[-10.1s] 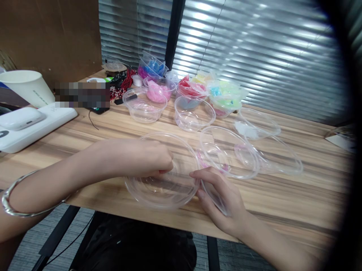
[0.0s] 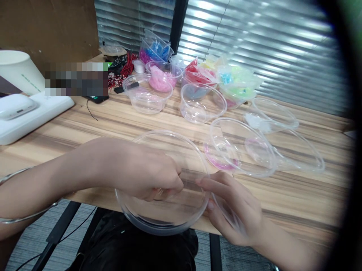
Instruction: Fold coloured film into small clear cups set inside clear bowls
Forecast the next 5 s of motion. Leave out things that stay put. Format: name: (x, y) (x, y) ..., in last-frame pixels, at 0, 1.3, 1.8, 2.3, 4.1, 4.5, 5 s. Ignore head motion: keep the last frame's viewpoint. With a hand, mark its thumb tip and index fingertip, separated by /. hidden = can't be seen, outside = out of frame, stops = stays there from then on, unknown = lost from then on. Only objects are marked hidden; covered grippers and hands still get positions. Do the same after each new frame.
clear plastic bowl: (162, 183) (162, 183) (162, 183) (162, 183) (162, 183) (162, 183) (149, 169)
small clear plastic bag: (227, 213) (231, 209) (228, 207) (249, 201) (279, 190) (270, 187) (276, 90)
right hand: (210, 199)/(199, 185) (211, 201)/(199, 181) (210, 200)/(199, 181) (218, 209)/(233, 172) (250, 171)/(240, 153) (253, 165)/(238, 140) (300, 48)/(270, 60)

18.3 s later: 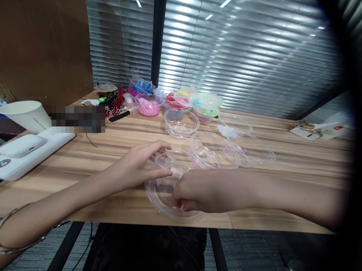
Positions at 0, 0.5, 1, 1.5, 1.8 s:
left hand: (172, 173)/(172, 151) (174, 171)/(174, 151) (176, 175)/(175, 153) (172, 177)/(168, 136) (170, 173)/(165, 135)
right hand: (188, 208)/(187, 216) (171, 210)/(169, 213) (179, 213)/(174, 217) (172, 193)/(169, 201) (177, 166)/(173, 172)

